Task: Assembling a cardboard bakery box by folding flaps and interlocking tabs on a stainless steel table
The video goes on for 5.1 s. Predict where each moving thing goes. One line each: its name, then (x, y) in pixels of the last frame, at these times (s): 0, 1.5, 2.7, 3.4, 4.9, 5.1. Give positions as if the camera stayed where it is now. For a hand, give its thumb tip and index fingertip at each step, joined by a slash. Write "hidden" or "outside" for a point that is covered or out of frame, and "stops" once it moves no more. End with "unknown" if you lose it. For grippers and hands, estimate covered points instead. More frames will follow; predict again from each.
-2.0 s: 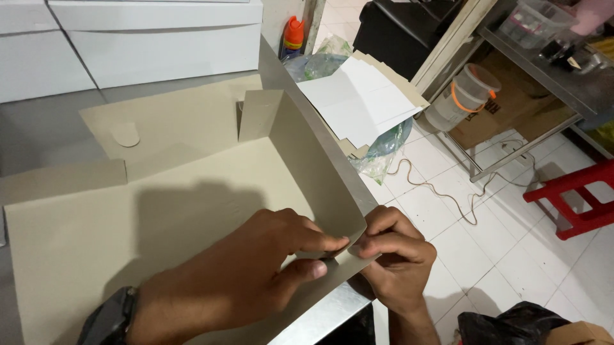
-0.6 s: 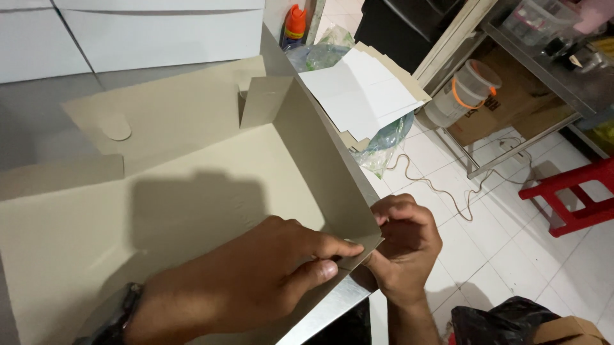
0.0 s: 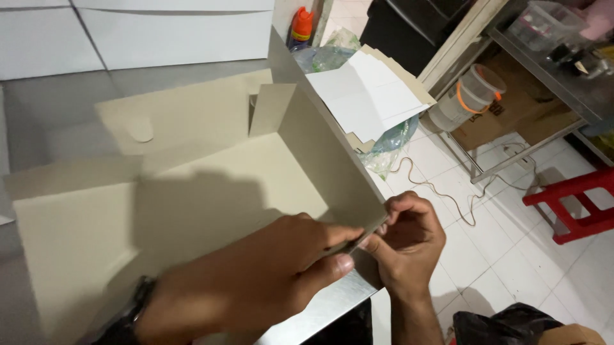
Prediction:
open cardboard bakery box: (197, 201) (228, 218) (239, 212) stops
left hand: (356, 263)/(350, 272) outside (239, 297)/(238, 316) (209, 337)/(242, 329) (202, 326)/(248, 311) (203, 327)/(251, 311)
right hand: (362, 231)/(392, 209) (298, 335)/(292, 341) (283, 334)/(283, 335) (276, 312)/(278, 329) (275, 316)/(270, 331) (277, 308)/(270, 328)

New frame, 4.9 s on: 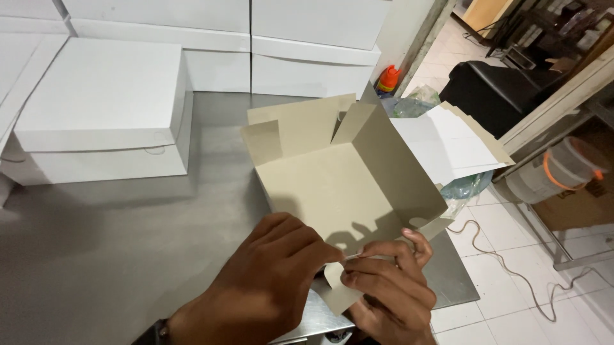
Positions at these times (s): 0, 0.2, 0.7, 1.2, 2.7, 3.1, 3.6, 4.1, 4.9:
open cardboard bakery box: (341, 192) (339, 190) (339, 188) (338, 187) (335, 184) (330, 177) (333, 177) (336, 178) (340, 167)
left hand: (303, 260)/(336, 260) (304, 262)/(338, 261) (304, 256)/(339, 255) (299, 259)/(334, 255) (306, 261)/(323, 264) (298, 272)/(327, 265) (304, 268)/(337, 250) (303, 237)/(305, 241) (255, 203)/(236, 149)
right hand: (351, 275)/(345, 286) (353, 272)/(344, 285) (339, 260)/(341, 270) (340, 253)/(339, 268) (340, 260)/(341, 257) (357, 245)/(355, 258) (339, 255)/(345, 242) (333, 262)/(341, 242) (413, 264)/(420, 257)

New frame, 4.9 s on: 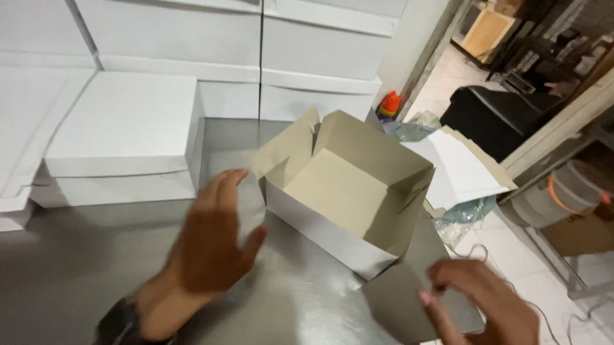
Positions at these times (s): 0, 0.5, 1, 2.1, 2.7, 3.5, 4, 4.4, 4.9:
open cardboard bakery box: (343, 192) (375, 207) (374, 238) (330, 236) (332, 228) (338, 230) (310, 237) (310, 237) (304, 239)
left hand: (262, 226)/(245, 174) (301, 246)/(289, 163) (314, 284)/(323, 228) (356, 302)/(342, 280) (370, 286)/(383, 298) (369, 288)/(392, 292) (369, 290)/(388, 291) (362, 300)/(381, 294) (376, 287)/(376, 287)
right hand: (416, 289)/(423, 282) (442, 296)/(447, 289) (494, 296)/(467, 262) (421, 307)/(417, 307) (415, 303)/(426, 310) (418, 298)/(424, 306) (407, 290)/(418, 300) (404, 288)/(416, 298) (435, 300)/(425, 295)

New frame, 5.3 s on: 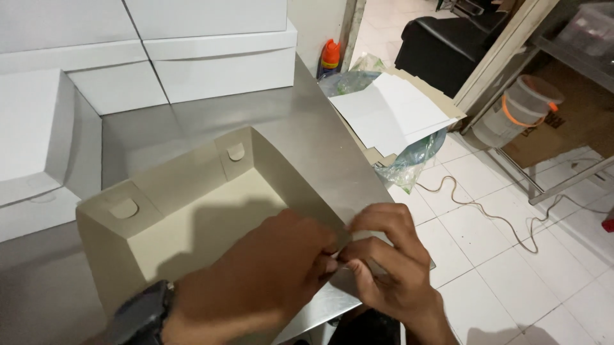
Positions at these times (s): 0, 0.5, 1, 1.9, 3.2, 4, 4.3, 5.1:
open cardboard bakery box: (213, 238) (210, 233) (203, 220) (214, 219) (235, 217) (231, 214) (235, 213) (240, 209)
left hand: (333, 260)/(313, 277) (282, 322)/(267, 278) (254, 327)/(235, 307) (250, 308)/(241, 313) (250, 308)/(241, 314) (213, 319)/(225, 310) (211, 318)/(225, 306) (202, 285)/(231, 278)
right hand: (350, 256)/(344, 254) (347, 229)/(329, 241) (290, 290)/(290, 266) (263, 309)/(270, 321) (285, 326)/(275, 323) (243, 314)/(247, 316) (246, 329)/(261, 321) (248, 305)/(261, 311)

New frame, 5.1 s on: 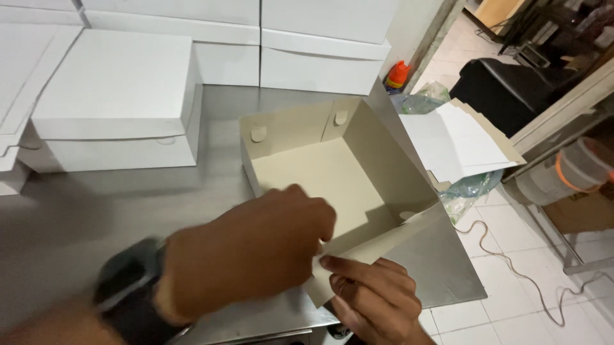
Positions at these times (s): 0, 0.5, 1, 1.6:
left hand: (293, 249)/(314, 252) (312, 244)/(321, 223) (311, 243)/(315, 234) (309, 241)/(301, 241)
right hand: (331, 278)/(340, 287) (331, 286)/(337, 270) (319, 285)/(306, 251) (316, 272)/(307, 271)

